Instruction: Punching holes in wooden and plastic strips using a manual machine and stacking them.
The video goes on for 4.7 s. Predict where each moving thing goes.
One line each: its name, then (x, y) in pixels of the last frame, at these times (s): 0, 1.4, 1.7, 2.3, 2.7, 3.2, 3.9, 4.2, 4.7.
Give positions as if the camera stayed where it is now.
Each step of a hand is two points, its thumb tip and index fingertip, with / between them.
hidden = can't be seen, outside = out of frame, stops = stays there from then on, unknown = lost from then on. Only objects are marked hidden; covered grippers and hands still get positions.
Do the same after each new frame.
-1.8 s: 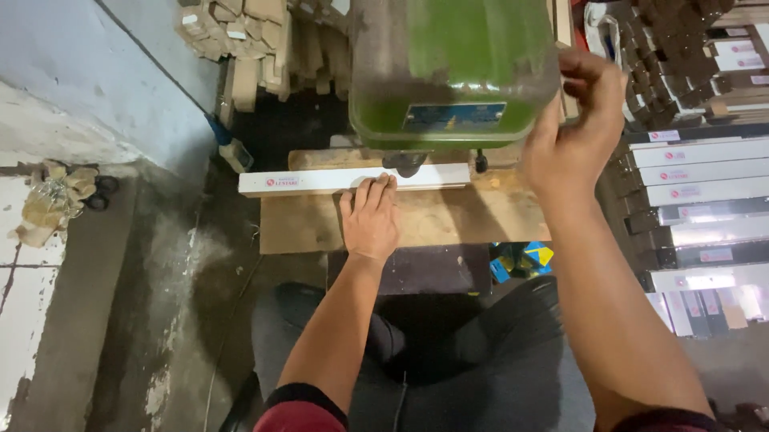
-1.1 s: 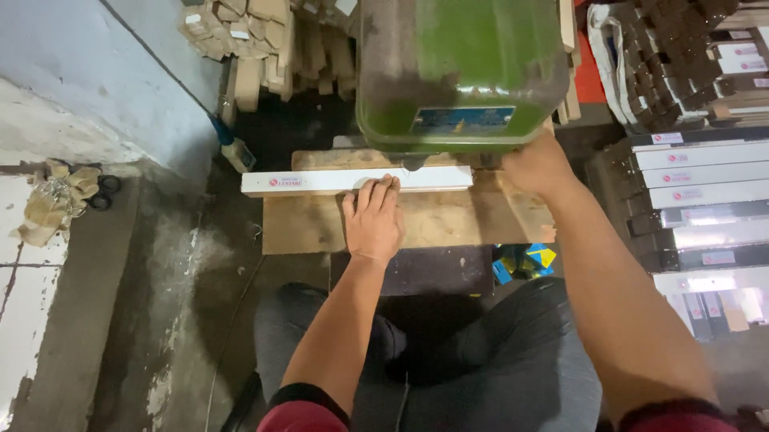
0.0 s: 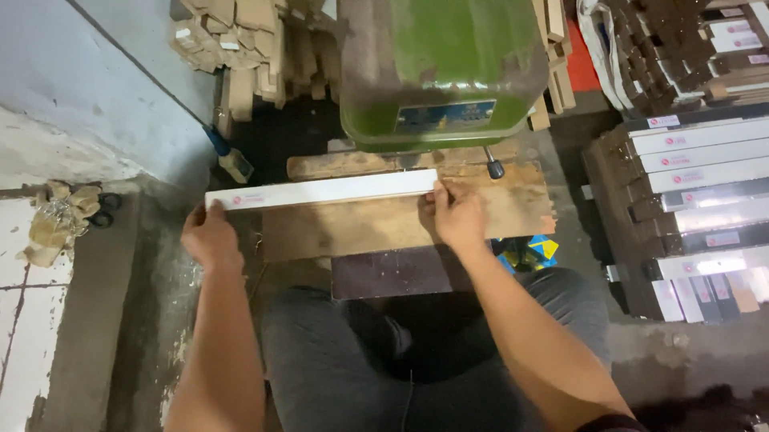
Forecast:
white-faced wrapped strip bundle: (322, 191) (304, 188) (305, 184) (306, 187) stops
drill press feed handle with black knobs: (494, 166) (485, 169) (489, 160) (512, 140) (524, 121) (514, 144) (505, 155) (520, 142) (491, 167)
left hand: (220, 200)/(211, 204) (388, 188)/(388, 180) (387, 186)/(389, 180) (374, 188)/(385, 182) (387, 187)/(386, 182) (390, 189)/(386, 178) (377, 189)/(387, 181) (381, 188)/(387, 180) (313, 181)/(294, 171)
right hand: (434, 185)/(439, 188) (498, 169)/(487, 175) (474, 137)/(461, 150) (529, 1)/(509, 13) (544, 121)/(535, 104) (527, 157)/(519, 143) (527, 24)/(524, 19) (500, 63)/(494, 65) (430, 181)/(429, 182)

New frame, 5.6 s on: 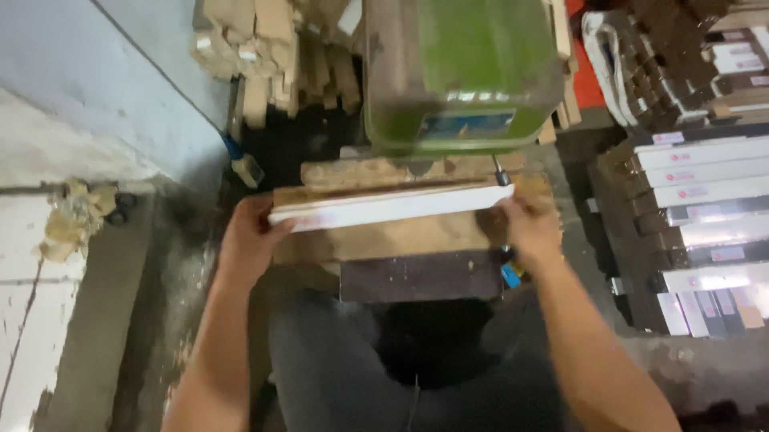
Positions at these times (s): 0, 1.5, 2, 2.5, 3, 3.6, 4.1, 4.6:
white-faced wrapped strip bundle: (392, 206) (480, 184) (482, 183) (480, 182) (482, 177) (481, 178) (480, 179) (454, 181)
drill press feed handle with black knobs: (501, 174) (493, 172) (527, 158) (507, 172) (507, 172) (513, 162) (513, 162) (504, 174)
left hand: (295, 215)/(273, 199) (389, 201)/(395, 177) (387, 198)/(395, 178) (390, 198)/(392, 177) stops
right hand: (498, 204)/(496, 202) (504, 176)/(499, 170) (492, 166)/(501, 164) (499, 196)/(501, 197) (488, 195)/(484, 172) (490, 161)/(489, 176) (496, 158)/(490, 165) (573, 184)/(572, 161)

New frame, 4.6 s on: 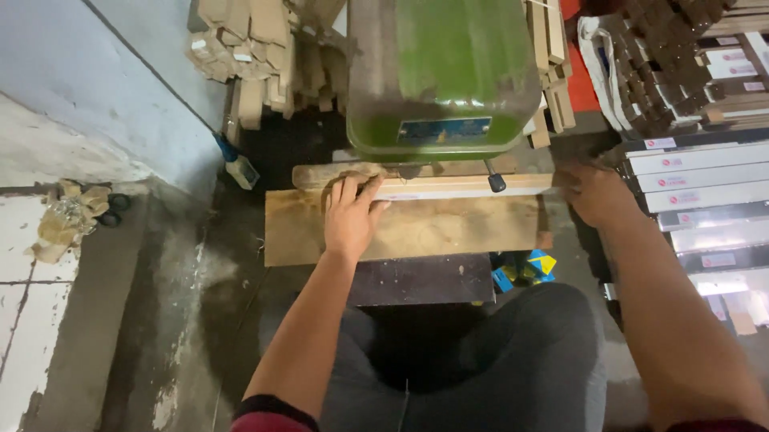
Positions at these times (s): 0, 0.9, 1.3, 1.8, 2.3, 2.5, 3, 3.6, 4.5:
white-faced wrapped strip bundle: (445, 187) (335, 200) (335, 198) stops
right hand: (564, 190)/(563, 167) (425, 205)/(436, 182) (427, 204)/(444, 178) (492, 177)/(482, 185) (469, 165)/(471, 180) (456, 136)/(459, 146) (493, 176)/(490, 197) (480, 177)/(477, 190) (510, 188)/(494, 179)

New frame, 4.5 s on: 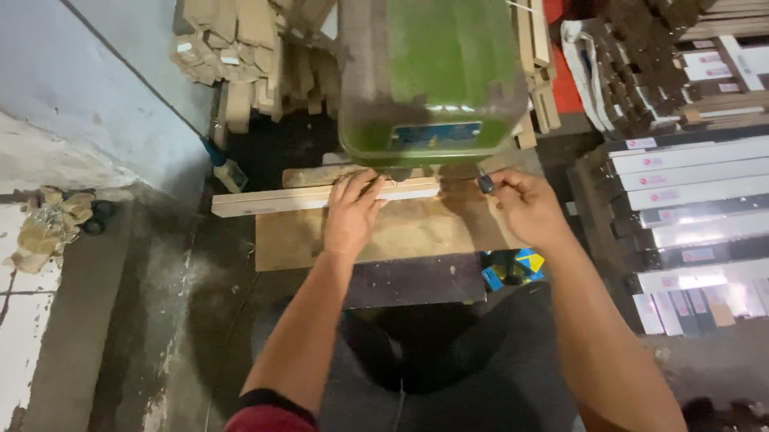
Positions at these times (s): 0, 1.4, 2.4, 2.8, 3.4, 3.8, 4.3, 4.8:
white-faced wrapped strip bundle: (327, 197) (697, 425) outside outside outside outside stops
white-faced wrapped strip bundle: (715, 277) (715, 277) (715, 277) (715, 277) (715, 277) (715, 277) (721, 273) (751, 298)
left hand: (384, 197)/(383, 178) (718, 423)/(748, 412) outside outside outside (664, 342)/(660, 332) (639, 312)/(628, 300) (673, 317)/(639, 304)
right hand: (503, 189)/(487, 181) outside outside outside outside (760, 325)/(730, 324) (684, 277)/(669, 301) (761, 299)/(724, 314)

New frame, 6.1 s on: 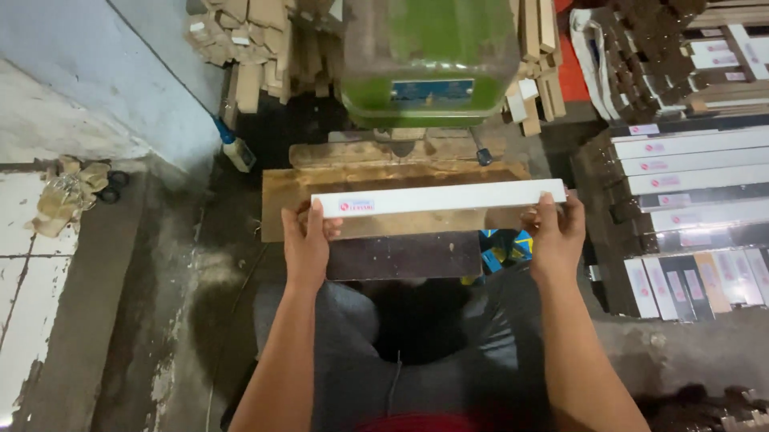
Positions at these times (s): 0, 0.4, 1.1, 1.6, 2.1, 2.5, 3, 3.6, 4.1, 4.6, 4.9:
white-faced wrapped strip bundle: (439, 199) (413, 180) (400, 166) stops
drill press feed handle with black knobs: (483, 154) (483, 154) (483, 154) (483, 154) (483, 154) (480, 148) (491, 144) (488, 128) (500, 118) (498, 122) (506, 102)
left hand: (314, 202)/(312, 207) (297, 187)/(308, 198) (296, 168)/(292, 167) (295, 169)/(294, 169) (288, 170)/(281, 166) (392, 178)/(384, 162) (387, 170)/(386, 162) (370, 176)/(385, 165) (390, 172)/(385, 162) (387, 173)/(385, 162) (383, 174)/(387, 163)
right hand: (549, 197)/(557, 192) (521, 176)/(514, 187) (513, 167)/(500, 174) (511, 166)/(501, 167) (514, 163)/(507, 165) (501, 147)/(488, 160) (464, 109)/(455, 114) (508, 9)/(496, 14) (507, 135)/(498, 119) (501, 140)/(495, 124) (510, 109)/(509, 94)

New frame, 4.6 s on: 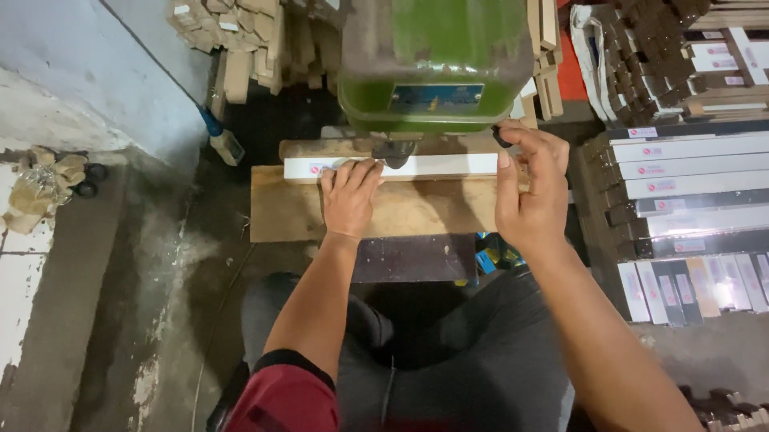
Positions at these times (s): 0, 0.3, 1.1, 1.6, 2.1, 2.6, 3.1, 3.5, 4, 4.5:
white-faced wrapped strip bundle: (398, 167) (397, 166) (399, 166) (399, 167) (399, 166) (447, 173) (443, 167) (443, 165) (437, 164) (438, 161)
drill press feed handle with black knobs: (502, 136) (512, 115) (504, 136) (486, 160) (486, 160) (486, 160) (486, 160) (486, 160) (477, 157) (476, 154)
left hand: (382, 178)/(379, 166) (377, 179)/(381, 166) (367, 179)/(381, 166) (385, 178)/(382, 167) (289, 171)/(288, 175) (333, 178)/(335, 184) (333, 172)/(337, 180) (329, 171)/(327, 163) (376, 186)/(376, 166) (378, 191)/(376, 164)
right hand: (505, 154)/(499, 137) (516, 121)/(515, 106) (520, 20)/(510, 33) (496, 165)/(486, 161) (506, 170)/(504, 174) (555, 177)/(554, 179) (550, 172)/(549, 174) (556, 159)/(555, 154) (468, 157)/(467, 167) (464, 66)/(450, 73)

